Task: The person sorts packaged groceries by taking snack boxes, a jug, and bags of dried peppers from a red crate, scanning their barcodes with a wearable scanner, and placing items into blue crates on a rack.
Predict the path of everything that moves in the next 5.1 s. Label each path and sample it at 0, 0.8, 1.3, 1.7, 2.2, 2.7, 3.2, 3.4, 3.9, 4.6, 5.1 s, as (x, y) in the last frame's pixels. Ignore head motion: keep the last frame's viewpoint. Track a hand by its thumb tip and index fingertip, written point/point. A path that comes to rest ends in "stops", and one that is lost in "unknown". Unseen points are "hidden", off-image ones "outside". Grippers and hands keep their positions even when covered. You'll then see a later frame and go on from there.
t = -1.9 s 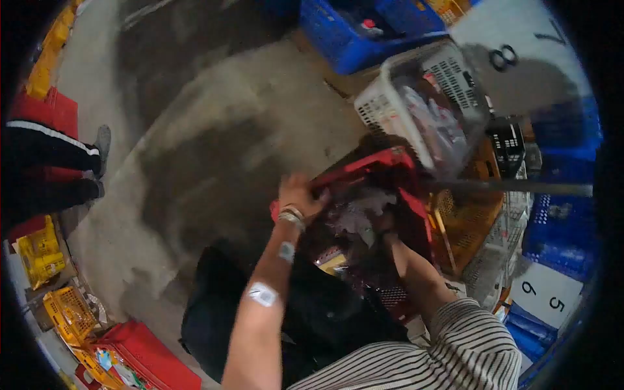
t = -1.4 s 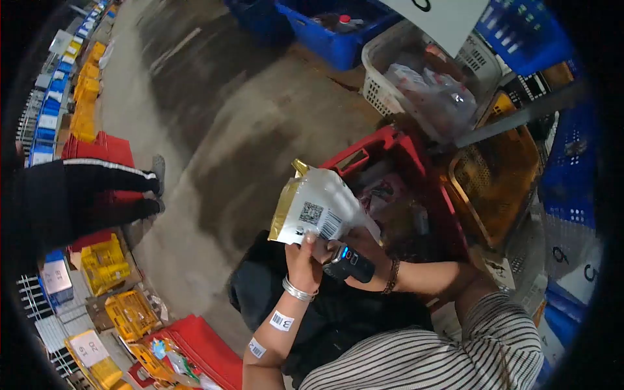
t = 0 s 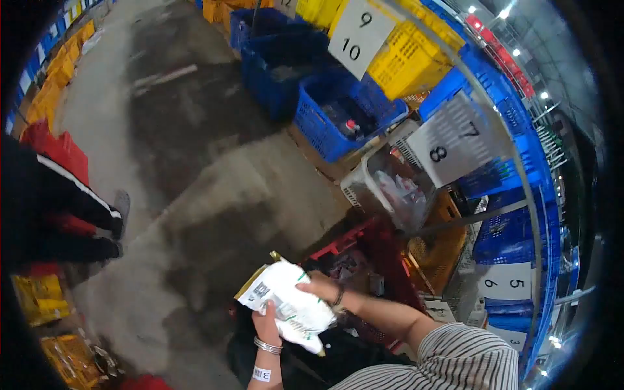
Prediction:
white and gold pouch: (288, 302) (352, 316) (384, 342) (378, 333) (433, 245) stops
clear bag of dried red peppers: (358, 317) (358, 317) (358, 317) (358, 317) (358, 317) (358, 317) (355, 321) (357, 320) (382, 323) (410, 308) (402, 313)
left hand: (268, 302)/(267, 293) (473, 247)/(449, 274) (485, 323)/(466, 328) (453, 312)/(446, 320) (329, 316)/(326, 321) (323, 300)/(321, 290) (329, 299)/(327, 291) (338, 293)/(330, 288) (436, 264)/(434, 273) (459, 257)/(454, 257) (444, 258)/(443, 263)
right hand: (295, 288)/(294, 284) (497, 301)/(477, 308) (501, 339)/(488, 342) (446, 347)/(440, 348) (444, 297)/(443, 299) (375, 323)/(377, 326) (375, 320)/(381, 324) (387, 330)/(388, 328) (433, 329)/(427, 327) (548, 286)/(545, 284) (566, 281)/(564, 279)

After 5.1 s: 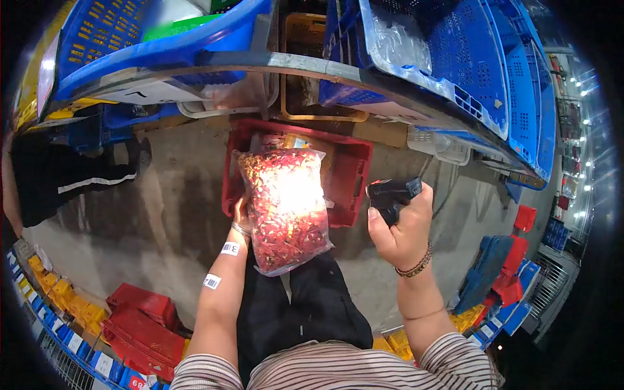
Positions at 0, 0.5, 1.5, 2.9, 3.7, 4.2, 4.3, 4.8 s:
clear bag of dried red peppers: (285, 208) (285, 212) (264, 212) (47, 86) (51, 82) stops
left hand: (243, 193)/(258, 180) (248, 196)/(260, 187) (204, 212)/(228, 188) (46, 59)/(41, 76) (54, 52)/(46, 68) stops
right hand: (374, 211)/(373, 201) (382, 223)/(381, 212) (464, 263)/(460, 232) (80, 49)/(73, 36) (81, 67)/(87, 43) (86, 78)/(88, 55) (86, 80)/(87, 55) (83, 71)/(82, 51)

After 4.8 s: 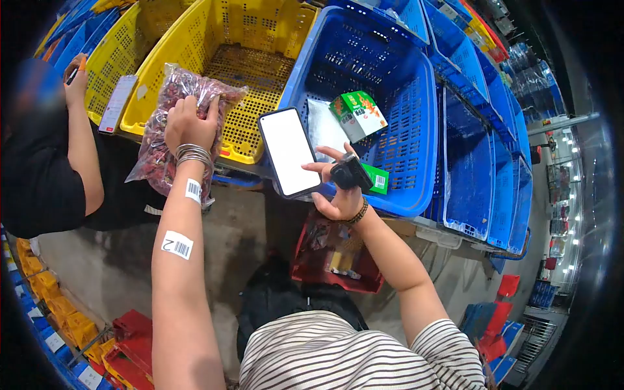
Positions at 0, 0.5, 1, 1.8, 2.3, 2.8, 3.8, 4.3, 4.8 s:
clear bag of dried red peppers: (184, 133) (184, 132) (185, 133) (183, 135) (185, 134) (185, 134) (183, 135) (185, 135) (180, 218)
left hand: (215, 100)/(195, 110) (216, 100)/(196, 109) (216, 99)/(198, 108) (217, 100)/(198, 106) (218, 99)/(198, 105) (218, 101)/(200, 105) (219, 98)/(199, 106) (216, 97)/(198, 105) (136, 189)/(152, 163)
right hand: (315, 194)/(323, 178) (324, 184)/(326, 170) (314, 202)/(321, 189) (332, 194)/(337, 183) (326, 194)/(327, 176) (324, 208)/(329, 193) (344, 191)/(353, 182) (348, 185)/(357, 177) (314, 289)/(329, 279)

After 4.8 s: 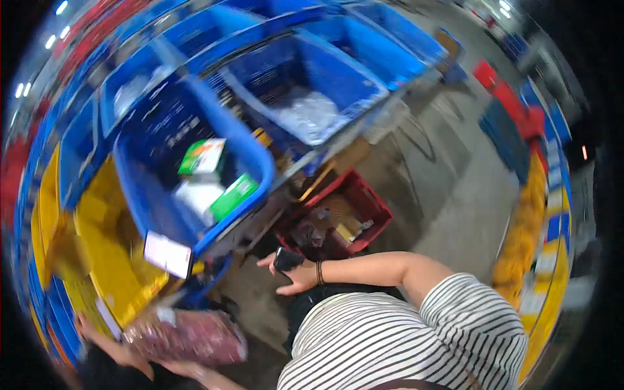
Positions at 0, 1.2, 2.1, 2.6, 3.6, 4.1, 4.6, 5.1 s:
clear bag of dried red peppers: (187, 336) (487, 167) (450, 175) (421, 180) (468, 169) (439, 181) (443, 181) (446, 181)
left hand: (152, 346)/(145, 328) (417, 210)/(399, 197) (424, 213)/(397, 207) (403, 213)/(388, 204) (425, 222)/(399, 208) (414, 225)/(385, 209) (420, 228)/(388, 211) (426, 226)/(393, 211)
right hand: (279, 290)/(278, 275) (449, 204)/(437, 182) (460, 210)/(445, 186) (466, 176)/(455, 162) (421, 127)/(422, 130) (422, 187)/(423, 176) (430, 185)/(434, 175) (434, 187)/(437, 178)

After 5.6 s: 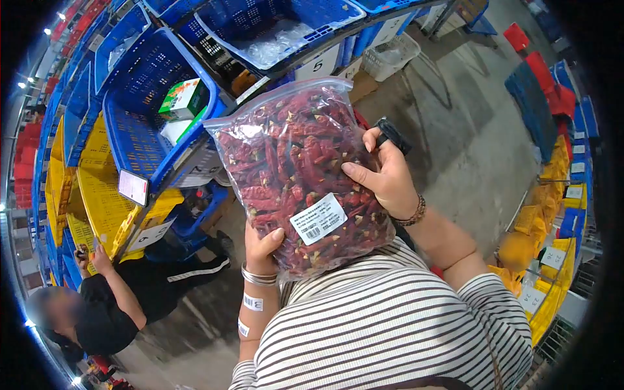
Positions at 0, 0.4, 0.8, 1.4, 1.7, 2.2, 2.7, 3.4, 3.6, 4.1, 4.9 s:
clear bag of dried red peppers: (297, 177) (337, 179) (374, 6) outside stops
left hand: (277, 232)/(270, 191) (309, 219)/(282, 179) unknown
right hand: (349, 169)/(369, 151) (381, 188)/(358, 174) (427, 15)/(403, 16) (390, 88)/(385, 95) (406, 86)/(403, 91) (404, 100)/(402, 104) (402, 103)/(400, 108) (398, 102)/(397, 106) (394, 102)/(394, 106) (394, 101)/(393, 106) (390, 106)/(390, 111)

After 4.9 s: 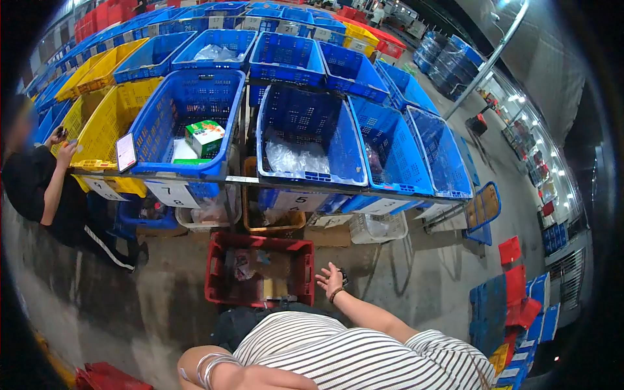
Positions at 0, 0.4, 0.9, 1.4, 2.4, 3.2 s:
right hand: (330, 263)/(329, 267) (327, 262)/(326, 266) (322, 261)/(322, 264) (314, 264)/(314, 265) (276, 259)/(278, 262) (311, 276)/(312, 280)

